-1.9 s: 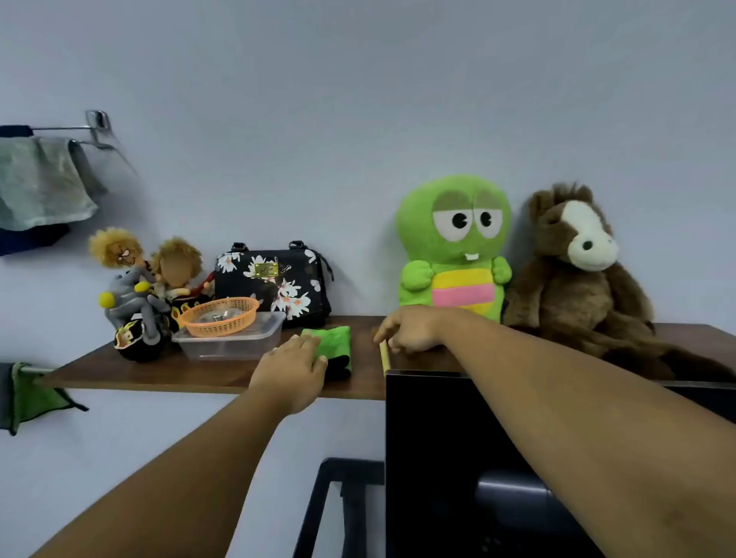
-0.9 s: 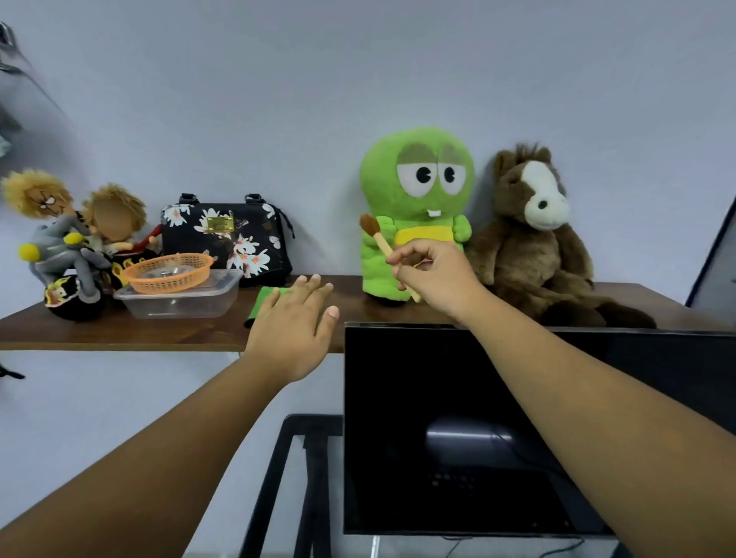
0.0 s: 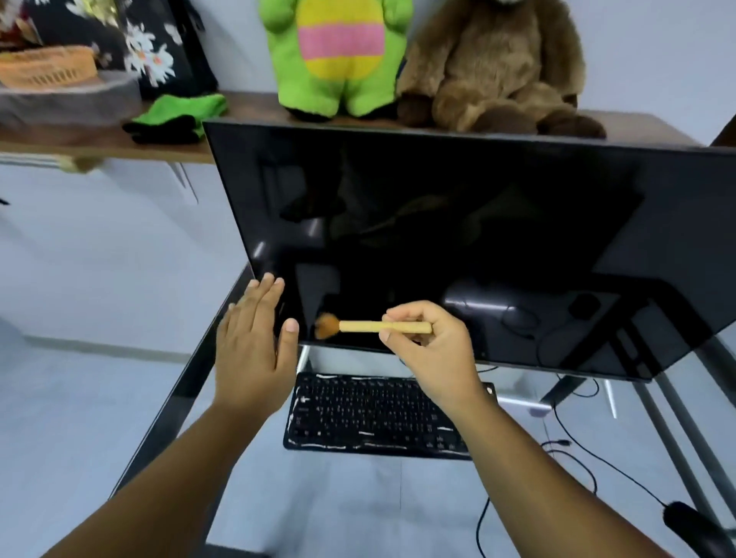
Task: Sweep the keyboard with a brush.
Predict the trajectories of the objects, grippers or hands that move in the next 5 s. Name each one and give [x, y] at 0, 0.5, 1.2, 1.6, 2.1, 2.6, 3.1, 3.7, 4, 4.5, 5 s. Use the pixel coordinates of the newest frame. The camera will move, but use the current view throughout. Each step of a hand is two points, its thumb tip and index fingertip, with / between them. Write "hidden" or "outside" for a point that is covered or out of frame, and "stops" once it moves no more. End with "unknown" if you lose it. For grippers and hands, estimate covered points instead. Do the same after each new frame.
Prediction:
wooden-handled brush: [374, 327] [360, 374] [315, 396] [334, 391] [335, 396] [340, 398] [342, 400] [376, 402] [394, 402] [408, 415] [427, 406]
left hand: [286, 320]/[280, 280] [282, 396]/[279, 372] [279, 433]/[274, 393] [278, 434]/[275, 394] [279, 435]/[274, 394] [279, 436]/[275, 393] [274, 438]/[277, 391] [326, 431]/[329, 392] [339, 435]/[338, 397] [366, 434]/[360, 396] [379, 441]/[371, 401]
right hand: [381, 334]/[386, 319] [368, 364]/[369, 369] [319, 402]/[319, 396] [336, 398]/[335, 394] [337, 400]/[335, 391] [343, 404]/[342, 395] [349, 407]/[347, 398] [380, 409]/[378, 399] [397, 409]/[394, 398] [414, 423]/[409, 409] [431, 414]/[426, 399]

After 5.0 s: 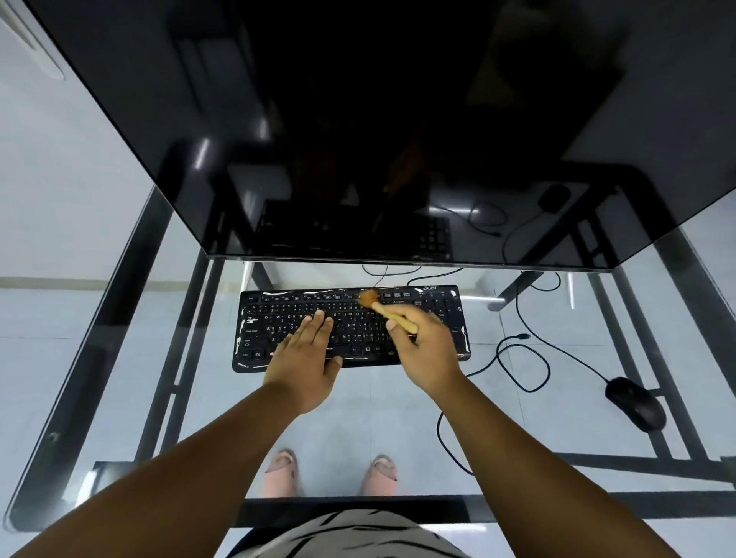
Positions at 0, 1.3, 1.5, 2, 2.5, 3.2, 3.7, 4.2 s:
wooden-handled brush: [388, 313] [440, 316] [436, 315] [354, 324] [328, 319] [281, 336] [285, 349] [303, 357]
left hand: [338, 352]/[327, 312] [370, 345]/[357, 307] [360, 344]/[343, 306] [313, 350]/[300, 312] [266, 365]/[232, 316] [248, 395]/[221, 335] stops
right hand: [392, 321]/[386, 305] [444, 326]/[438, 313] [437, 324]/[433, 312] [359, 335]/[353, 319] [324, 332]/[326, 315] [282, 349]/[280, 334] [289, 360]/[286, 349] [312, 365]/[303, 358]

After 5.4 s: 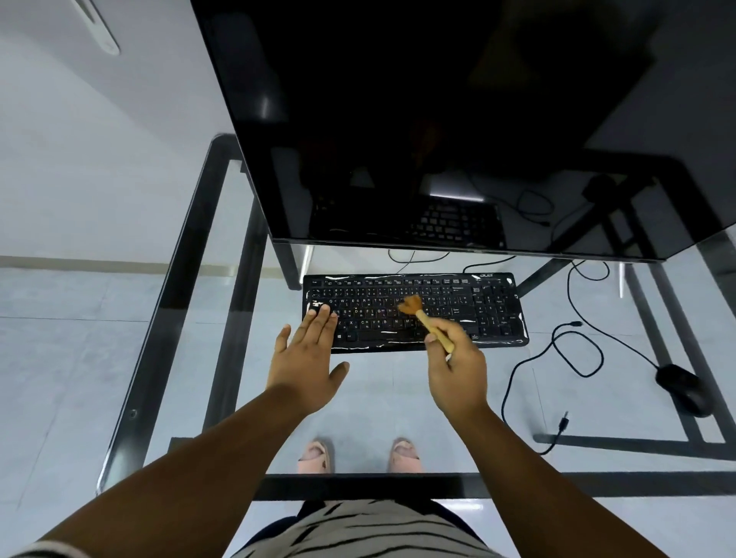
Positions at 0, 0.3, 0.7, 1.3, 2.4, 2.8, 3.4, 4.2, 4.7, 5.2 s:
wooden-handled brush: [428, 323] [453, 325] [457, 340] [463, 318] [446, 334] [465, 311] [513, 316] [543, 324] [543, 346] [522, 352]
left hand: [347, 355]/[330, 308] [361, 354]/[337, 308] [389, 359]/[370, 310] [400, 355]/[375, 308] [386, 354]/[362, 308] [396, 342]/[370, 298] [422, 347]/[399, 301] [455, 352]/[433, 306] [455, 353]/[432, 307] [444, 354]/[420, 308]
right hand: [431, 336]/[426, 322] [453, 337]/[449, 323] [462, 350]/[452, 339] [467, 333]/[460, 317] [452, 341]/[443, 331] [468, 320]/[460, 308] [513, 324]/[508, 314] [542, 335]/[533, 324] [547, 355]/[537, 348] [525, 364]/[514, 354]

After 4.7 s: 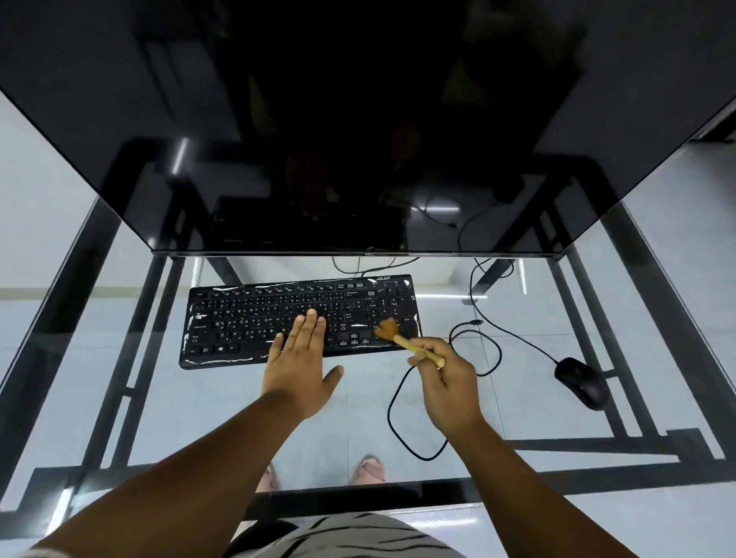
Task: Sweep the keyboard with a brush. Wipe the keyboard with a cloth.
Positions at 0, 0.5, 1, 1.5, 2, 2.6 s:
wooden-handled brush: [409, 345] [379, 352] [327, 342] [256, 417] [250, 427] hidden
left hand: [340, 358]/[318, 313] [328, 360]/[304, 314] [267, 359]/[257, 322] [188, 370]/[180, 334] [175, 344]/[166, 308] outside
right hand: [419, 354]/[409, 347] [389, 364]/[376, 354] [352, 366]/[345, 364] [285, 419]/[270, 409] [261, 401]/[258, 379] outside

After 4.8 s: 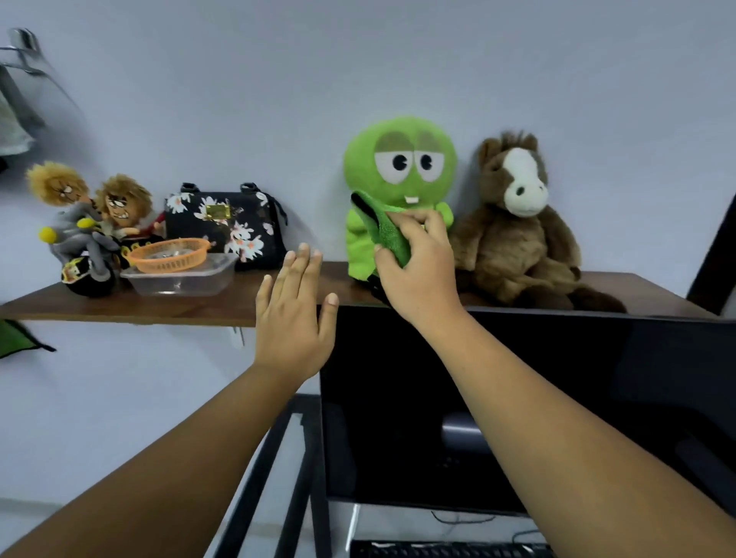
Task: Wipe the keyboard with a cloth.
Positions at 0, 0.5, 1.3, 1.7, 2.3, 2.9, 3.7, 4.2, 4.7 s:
green and black cloth: [385, 237] [490, 397] [446, 551] [439, 551] [421, 540] [384, 541] [383, 544] outside outside
left hand: [328, 294]/[316, 253] [418, 423]/[405, 377] outside/[345, 549] outside outside outside outside outside outside
right hand: [381, 247]/[387, 215] [486, 411]/[489, 376] outside/[445, 534] outside/[441, 546] [432, 557]/[424, 534] outside/[377, 534] outside/[375, 538] outside outside

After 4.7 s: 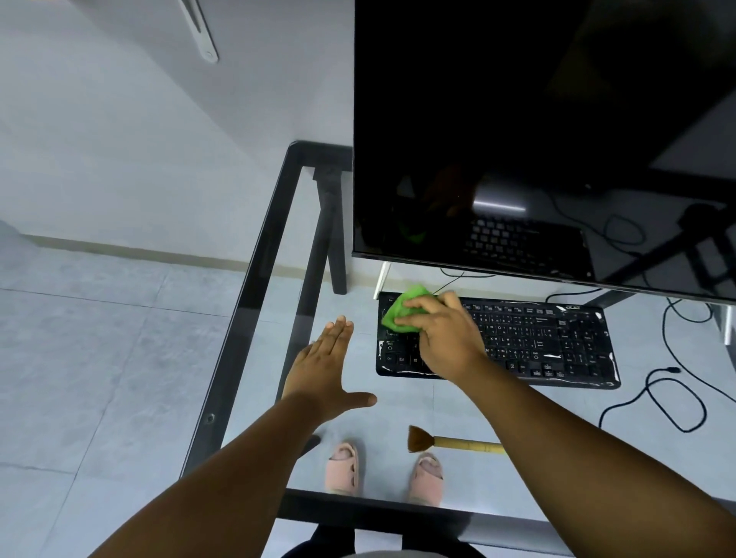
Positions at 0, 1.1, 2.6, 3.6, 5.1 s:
green and black cloth: [405, 309] [391, 342] [418, 358] [438, 362] [536, 373]
left hand: [377, 392]/[348, 318] [370, 399]/[347, 321] [369, 399]/[348, 321] [386, 370]/[377, 326] [433, 386]/[424, 341]
right hand: [429, 329]/[397, 317] [416, 359]/[377, 356] [436, 384]/[405, 381] [458, 391]/[423, 377] [559, 395]/[523, 373]

